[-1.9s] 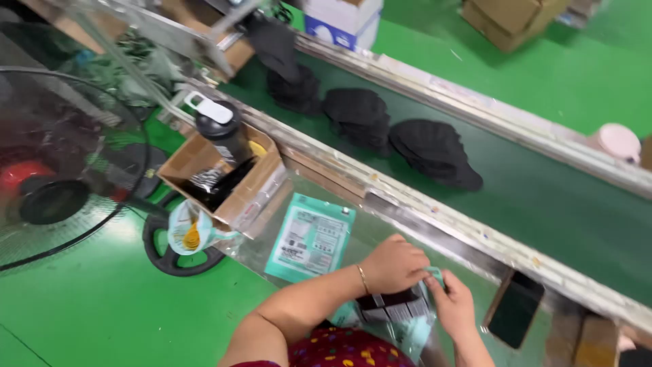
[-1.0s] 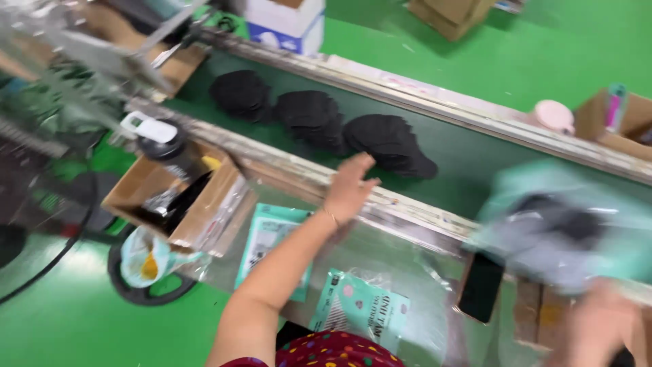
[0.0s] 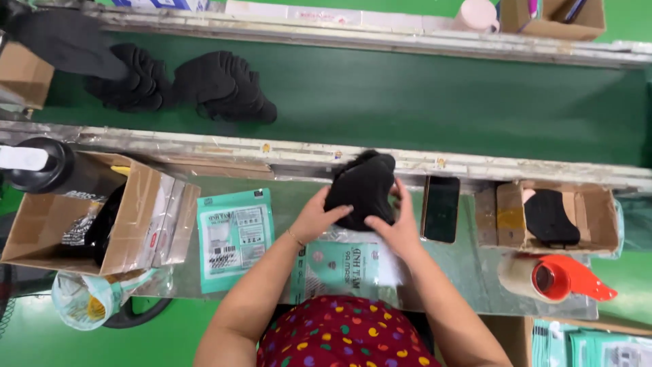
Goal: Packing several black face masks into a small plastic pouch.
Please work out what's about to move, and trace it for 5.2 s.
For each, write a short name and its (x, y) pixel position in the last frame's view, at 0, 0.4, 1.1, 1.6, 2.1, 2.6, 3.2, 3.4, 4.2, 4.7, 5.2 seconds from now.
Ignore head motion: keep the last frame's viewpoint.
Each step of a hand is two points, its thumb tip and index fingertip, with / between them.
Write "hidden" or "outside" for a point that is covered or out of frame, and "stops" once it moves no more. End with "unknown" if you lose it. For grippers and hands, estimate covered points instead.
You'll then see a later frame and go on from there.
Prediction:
stack of black face masks: (362, 190) (363, 189) (359, 191) (359, 194) (362, 191) (355, 198) (370, 205) (385, 219) (381, 209) (379, 204) (379, 209)
black face mask: hidden hidden hidden hidden hidden (455, 215) (551, 212) (554, 217) stops
black face mask: hidden hidden hidden hidden hidden hidden hidden hidden (98, 228) (44, 211) (369, 196)
left hand: (349, 215)/(347, 196) (352, 212)/(347, 193) (349, 216)/(340, 191) (342, 209)/(343, 193) (353, 221)/(346, 192) (340, 215)/(347, 204) (355, 223)/(356, 204) (363, 237)/(364, 209) (94, 227)/(73, 216) (6, 234)/(4, 232) (247, 208)/(246, 199)
right hand: (368, 220)/(397, 182) (373, 215)/(398, 197) (374, 231)/(380, 229) (375, 232)/(381, 229) (365, 242)/(368, 212) (460, 226)/(469, 214) (535, 219)/(576, 201) (409, 253)/(458, 194) unknown

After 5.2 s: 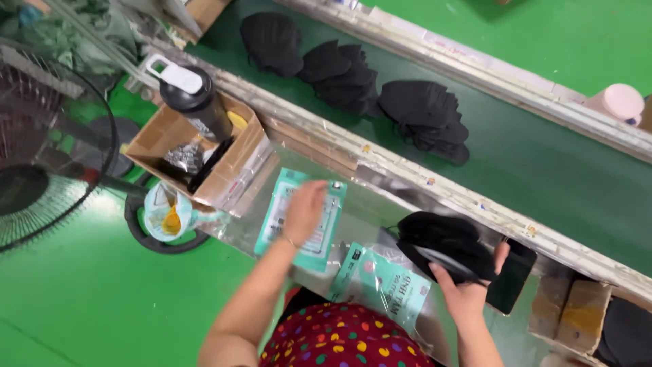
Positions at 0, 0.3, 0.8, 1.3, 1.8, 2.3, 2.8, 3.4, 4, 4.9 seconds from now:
stack of black face masks: (446, 248) (438, 255) (440, 236) (417, 249) (393, 273) (410, 287) hidden hidden hidden hidden
stack of black face masks: (424, 119) (424, 119) (424, 119) (424, 119) (424, 119) (424, 119) (497, 151) (440, 250) (425, 259) (432, 249)
teal plastic pouch: (302, 219) (307, 214) (371, 215) (374, 258) (385, 264) (409, 285) hidden hidden hidden hidden
teal plastic pouch: hidden hidden (300, 207) (300, 207) (300, 207) (300, 207) (300, 207) (300, 207) (300, 207) (373, 208)
left hand: (325, 194)/(326, 186) (313, 183)/(308, 176) (373, 242)/(382, 240) (393, 221)/(391, 216) (424, 241)/(425, 236) (442, 266)/(439, 261) (512, 190)/(521, 150) (422, 265)/(430, 218) (407, 257)/(429, 218) (374, 239)/(382, 237)
right hand: (431, 262)/(447, 244) (422, 275)/(427, 260) (419, 250)/(423, 240) (399, 262)/(406, 246) (396, 276)/(397, 258) (435, 269)/(436, 264) outside (434, 266)/(456, 245) (412, 277)/(451, 245) (413, 267)/(412, 253)

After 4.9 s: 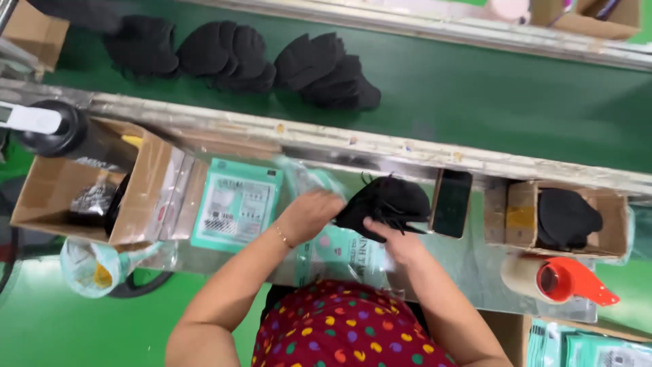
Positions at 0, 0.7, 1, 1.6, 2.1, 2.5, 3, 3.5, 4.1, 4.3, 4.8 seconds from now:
stack of black face masks: (385, 206) (356, 237) (354, 235) (363, 245) hidden hidden hidden hidden hidden hidden hidden
stack of black face masks: (326, 72) (326, 72) (326, 72) (326, 72) (328, 80) (363, 125) (372, 218) (380, 218) (386, 214) (403, 219) (396, 213)
teal plastic pouch: (309, 189) (342, 239) (354, 230) (365, 245) hidden hidden hidden hidden hidden hidden hidden
teal plastic pouch: (237, 206) (237, 206) (237, 206) (237, 206) (237, 206) (237, 206) (237, 206) (227, 219) (303, 204) (306, 193) (328, 189)
left hand: (324, 218)/(330, 213) (364, 205)/(362, 203) (363, 195)/(359, 193) (383, 218)/(378, 215) (359, 116)/(330, 73) (355, 150)/(371, 137) (356, 234)/(358, 188) (254, 187)/(243, 180) (333, 226)/(343, 222) (331, 212)/(339, 207) (340, 226)/(345, 223)
right hand: (370, 231)/(367, 217) (362, 243)/(357, 228) (376, 234)/(378, 224) (387, 222)/(384, 217) outside/(651, 202) (436, 205)/(437, 206) (367, 244)/(372, 213) (380, 230)/(379, 222) (375, 229)/(376, 216) (381, 238)/(383, 220) (382, 229)/(388, 212)

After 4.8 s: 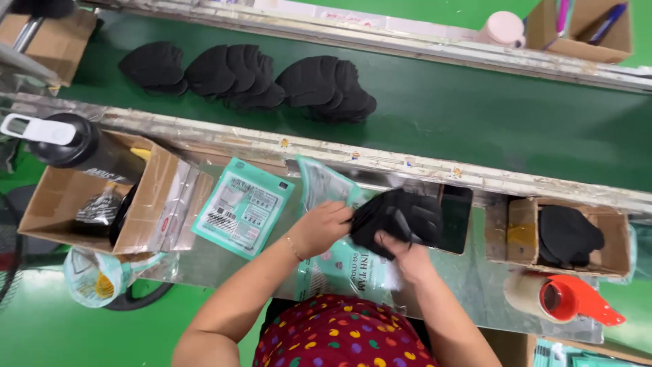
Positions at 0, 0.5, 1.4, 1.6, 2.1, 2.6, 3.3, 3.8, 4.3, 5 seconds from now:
stack of black face masks: (395, 221) (387, 215) (346, 240) (353, 253) (354, 252) hidden hidden hidden hidden hidden
stack of black face masks: (325, 88) (325, 88) (325, 88) (325, 88) (325, 88) (323, 89) (373, 237) (373, 236) (387, 221) (349, 259)
teal plastic pouch: (328, 196) (333, 224) (349, 235) (356, 251) (357, 251) hidden hidden hidden hidden hidden
teal plastic pouch: (242, 208) (242, 208) (242, 208) (242, 208) (242, 208) (242, 208) (242, 208) (240, 204) (326, 224) (356, 255)
left hand: (339, 233)/(344, 230) (350, 210)/(345, 189) (357, 213)/(351, 210) (368, 230)/(364, 226) (366, 225)/(359, 222) (356, 121)/(342, 85) (349, 247)/(357, 208) (272, 193)/(265, 185) (348, 237)/(352, 221) (362, 228)/(357, 226)
right hand: (381, 237)/(387, 220) (372, 236)/(371, 224) (374, 241)/(377, 227) (369, 234)/(371, 229) (378, 234)/(382, 232) (641, 226)/(625, 213) (374, 245)/(380, 207) (367, 246)/(372, 233) (362, 244)/(365, 229) (376, 252)/(380, 227)

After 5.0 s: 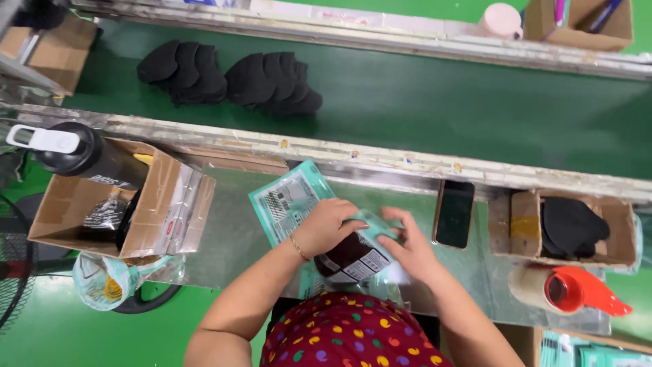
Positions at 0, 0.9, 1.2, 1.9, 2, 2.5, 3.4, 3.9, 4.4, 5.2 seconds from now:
stack of black face masks: (273, 84) (324, 90) (401, 227) (398, 231) (401, 227) (395, 223) outside outside outside outside
teal plastic pouch: (290, 203) (290, 203) (290, 203) (285, 218) (292, 213) (323, 228) (470, 162) hidden hidden hidden
left hand: (362, 224)/(357, 222) (339, 119)/(341, 100) (375, 240)/(393, 203) (316, 206)/(312, 199) (320, 205)/(315, 200) (352, 242)/(364, 237) (403, 197)/(397, 187) outside outside outside
right hand: (378, 248)/(381, 223) (543, 205)/(563, 185) (395, 240)/(402, 207) (398, 249)/(394, 233) (394, 251)/(397, 235) (374, 247)/(373, 237) (375, 252)/(378, 229) outside outside outside

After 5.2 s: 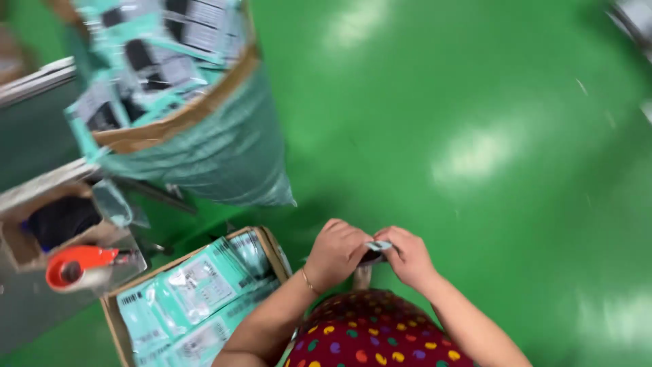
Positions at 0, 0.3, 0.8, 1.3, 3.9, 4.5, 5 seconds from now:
stack of black face masks: (369, 256) (293, 201) hidden hidden hidden hidden hidden
teal plastic pouch: (369, 253) (290, 195) hidden hidden hidden hidden hidden
green cardboard-lined sack of packed pouches: (173, 92) (173, 92) (170, 64) (230, 77) (202, 95) (400, 84) outside
left hand: (366, 253)/(366, 251) (275, 184)/(274, 177) (91, 135)/(80, 144) (203, 146)/(194, 142) unknown
right hand: (381, 253)/(376, 247) (315, 176)/(309, 173) (167, 7)/outside (242, 117)/(226, 91) (283, 86)/(280, 85) (347, 149)/(352, 128) outside

